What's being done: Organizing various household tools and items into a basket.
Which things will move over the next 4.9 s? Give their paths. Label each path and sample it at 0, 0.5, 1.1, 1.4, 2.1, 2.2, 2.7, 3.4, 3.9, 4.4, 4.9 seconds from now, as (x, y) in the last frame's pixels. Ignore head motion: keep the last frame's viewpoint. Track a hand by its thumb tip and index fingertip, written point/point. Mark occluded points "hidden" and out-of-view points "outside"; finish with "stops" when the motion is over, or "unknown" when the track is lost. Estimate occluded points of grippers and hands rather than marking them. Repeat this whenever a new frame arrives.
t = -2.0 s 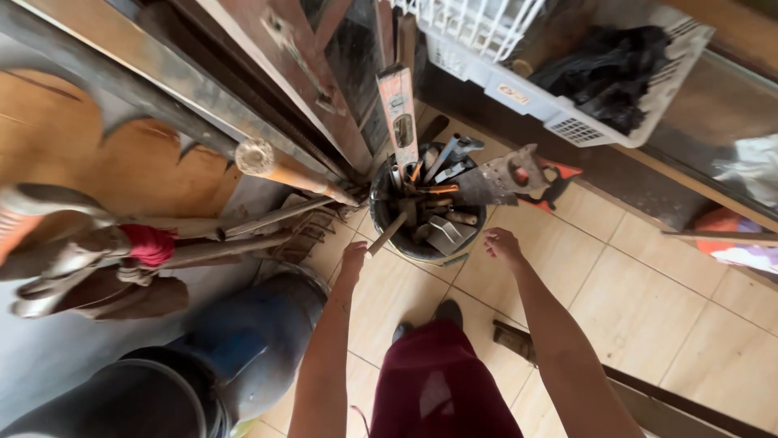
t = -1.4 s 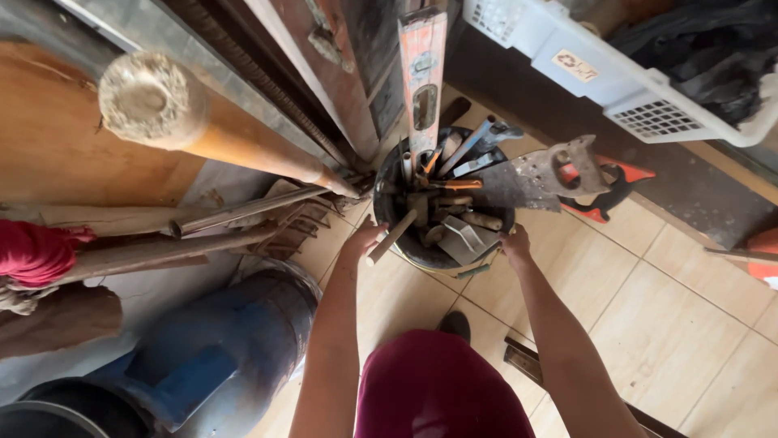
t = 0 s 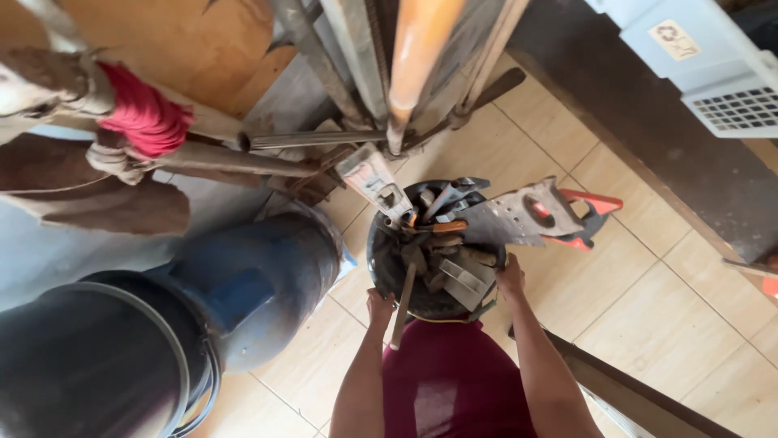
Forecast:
black bucket of hand tools: (436, 253) (428, 257) (430, 257) (399, 299) stops
white plastic basket of supplies: (711, 61) (711, 61) (711, 61) (711, 61) (711, 61) (711, 61) (711, 61) (711, 61) (601, 20) (617, 1) (609, 8)
left hand: (397, 288)/(382, 286) (392, 296)/(378, 293) (391, 303)/(374, 294) (421, 383)/(399, 358) (382, 360)/(381, 333) (381, 339)/(381, 314) (413, 261)/(416, 237) (457, 204)/(458, 191) (474, 167)/(474, 155) (468, 67)/(441, 62) (445, 42)/(441, 36)
right hand: (496, 265)/(509, 251) (496, 270)/(505, 257) (495, 295)/(511, 274) (514, 351)/(521, 330) (527, 349)/(526, 327) (540, 336)/(544, 316) (618, 240)/(620, 227) (657, 160)/(665, 160) (671, 97)/(675, 103) (698, 124)/(710, 116) (721, 106)/(737, 105)

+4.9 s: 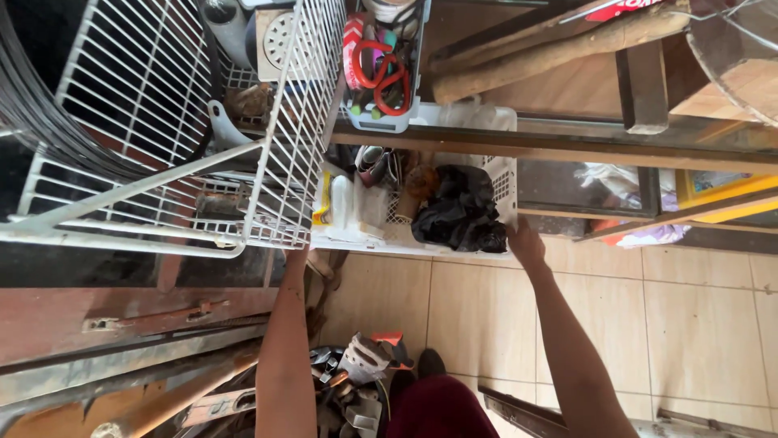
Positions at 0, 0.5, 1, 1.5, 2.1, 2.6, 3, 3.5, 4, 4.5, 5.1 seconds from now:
white plastic basket of supplies: (413, 189) (414, 203) (408, 288) (440, 362) outside outside outside outside outside outside outside
left hand: (311, 220)/(306, 216) (319, 228)/(293, 222) (317, 312)/(294, 325) (306, 404)/(287, 393) outside outside outside outside outside outside outside
right hand: (507, 223)/(518, 217) (512, 214)/(519, 214) (528, 311)/(529, 314) (575, 417)/(578, 419) outside outside outside outside outside outside outside

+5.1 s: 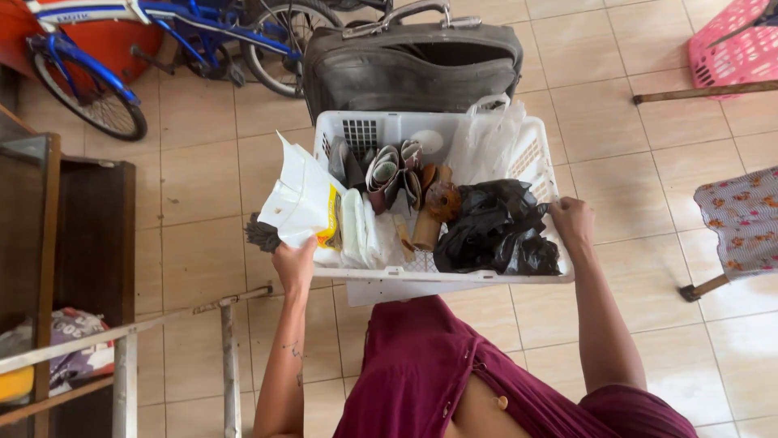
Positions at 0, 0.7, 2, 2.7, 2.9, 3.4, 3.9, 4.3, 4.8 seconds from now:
white plastic basket of supplies: (438, 197) (438, 184) (443, 204) (438, 208) (436, 209) (437, 211) (437, 206) (436, 207) (434, 218)
rusty orange slotted cutting blade: (442, 201) (442, 201) (442, 201) (442, 201) (442, 201) (442, 201) (442, 201) (452, 210) (481, 186)
left hand: (313, 235)/(305, 231) (327, 233)/(321, 231) (339, 256)/(333, 257) (342, 260)/(338, 260) (341, 260)/(338, 259) (341, 259)/(336, 259) (339, 261)/(334, 261) (340, 262)/(335, 262) (345, 276)/(334, 270)
right hand: (551, 203)/(558, 213) (541, 189)/(550, 196) (549, 207)/(556, 213) (547, 207)/(556, 213) (547, 206)/(557, 213) (531, 184)/(537, 180) (451, 183)/(447, 180) (456, 190)/(448, 189) (499, 188)/(500, 187)

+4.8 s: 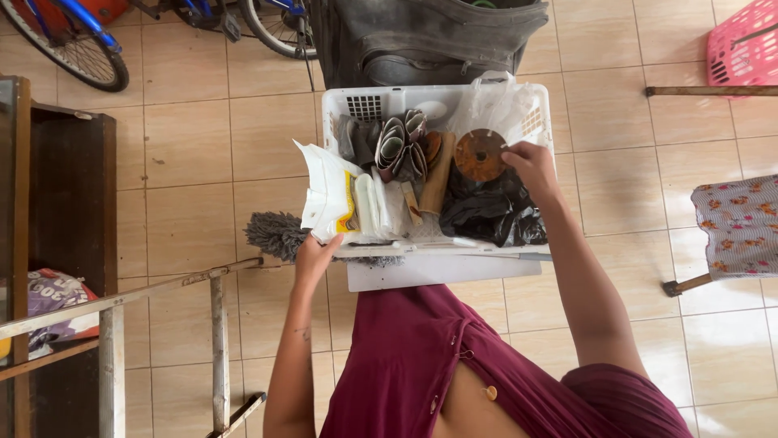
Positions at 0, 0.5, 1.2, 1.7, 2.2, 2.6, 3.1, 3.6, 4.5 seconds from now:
rusty orange slotted cutting blade: (480, 156) (471, 181) (436, 213) (384, 234) (369, 242) (362, 241) (373, 233) (386, 222) (390, 213)
orange grinding disc with rusty back: (432, 148) (432, 148) (432, 148) (432, 148) (431, 151) (432, 154) (440, 164) (435, 184) (404, 227)
worn yellow and blue grinding disc: hidden hidden hidden hidden hidden (436, 171) (442, 184) (434, 195) (413, 224)
left hand: (341, 235)/(330, 229) (385, 242)/(380, 241) (411, 220)/(412, 219) (366, 241)/(367, 243) (353, 251)/(356, 254) (348, 250)/(351, 255) (359, 241)/(361, 244) (377, 229)/(376, 234) (379, 230)/(386, 204)
right hand: (503, 155)/(504, 154) (497, 182)/(497, 186) (464, 207)/(466, 211) (458, 174)/(457, 175) (428, 155)/(442, 163) (441, 154)/(447, 158) (462, 166)/(458, 168) (459, 190)/(461, 185) (440, 253)/(425, 235)

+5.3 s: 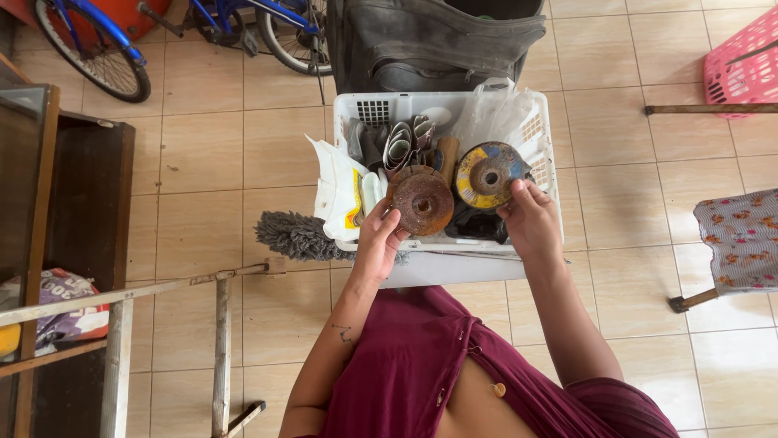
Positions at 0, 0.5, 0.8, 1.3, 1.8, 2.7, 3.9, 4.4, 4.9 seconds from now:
rusty orange slotted cutting blade: (412, 190) (408, 191) (405, 191) (410, 189) (412, 188) (417, 195) (382, 235) stops
orange grinding disc with rusty back: (423, 204) (418, 205) (413, 204) (419, 205) (418, 206) (421, 209) (379, 241) (373, 244) (378, 240)
worn yellow and blue grinding disc: (490, 176) (485, 181) (484, 182) (472, 198) (460, 205) (438, 211) (377, 244) (371, 248) (377, 243)
left hand: (395, 209)/(401, 191) (389, 209)/(397, 192) (387, 210)/(393, 190) (390, 210)/(397, 190) (393, 212)/(402, 189) (394, 212)/(405, 195) (363, 235)/(369, 224) stops
right hand: (520, 182)/(515, 185) (514, 186)/(502, 183) (512, 186)/(503, 187) (482, 215)/(490, 209) (472, 229)/(472, 220) (447, 233)/(451, 239) (447, 166)/(452, 162) (439, 175)/(446, 181) (456, 168)/(459, 171)

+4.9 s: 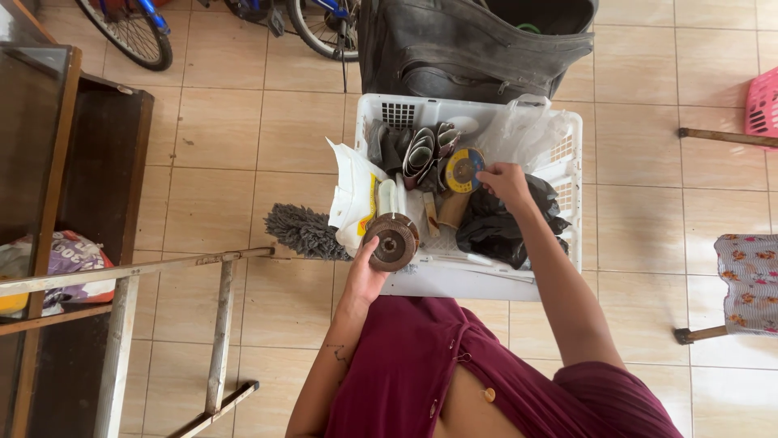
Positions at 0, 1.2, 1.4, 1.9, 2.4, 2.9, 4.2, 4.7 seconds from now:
rusty orange slotted cutting blade: (394, 237) (410, 222) hidden hidden hidden hidden hidden hidden
orange grinding disc with rusty back: (391, 242) (416, 223) hidden hidden hidden hidden hidden hidden
worn yellow and blue grinding disc: (389, 245) (420, 223) hidden hidden hidden hidden hidden hidden
yellow and blue sanding disc: (464, 170) (437, 217) (416, 227) (381, 232) (374, 237) (377, 234) (391, 235) (388, 234)
thin orange and gray cutting disc: hidden hidden (444, 171) (444, 171) (441, 176) (457, 162) (457, 232) (454, 237)
left hand: (374, 238)/(381, 224) (382, 207)/(413, 197) (391, 219)/(408, 202) (370, 229)/(369, 210) (362, 235)/(361, 216) (366, 231)/(364, 214) (379, 230)/(381, 210) (377, 230)/(379, 211)
right hand: (477, 175)/(481, 178) (463, 231)/(465, 235) (451, 245)/(436, 238) (478, 163)/(479, 157) (444, 173)/(461, 163) (477, 164)/(479, 170) (482, 238)/(485, 254) (479, 242)/(483, 258)

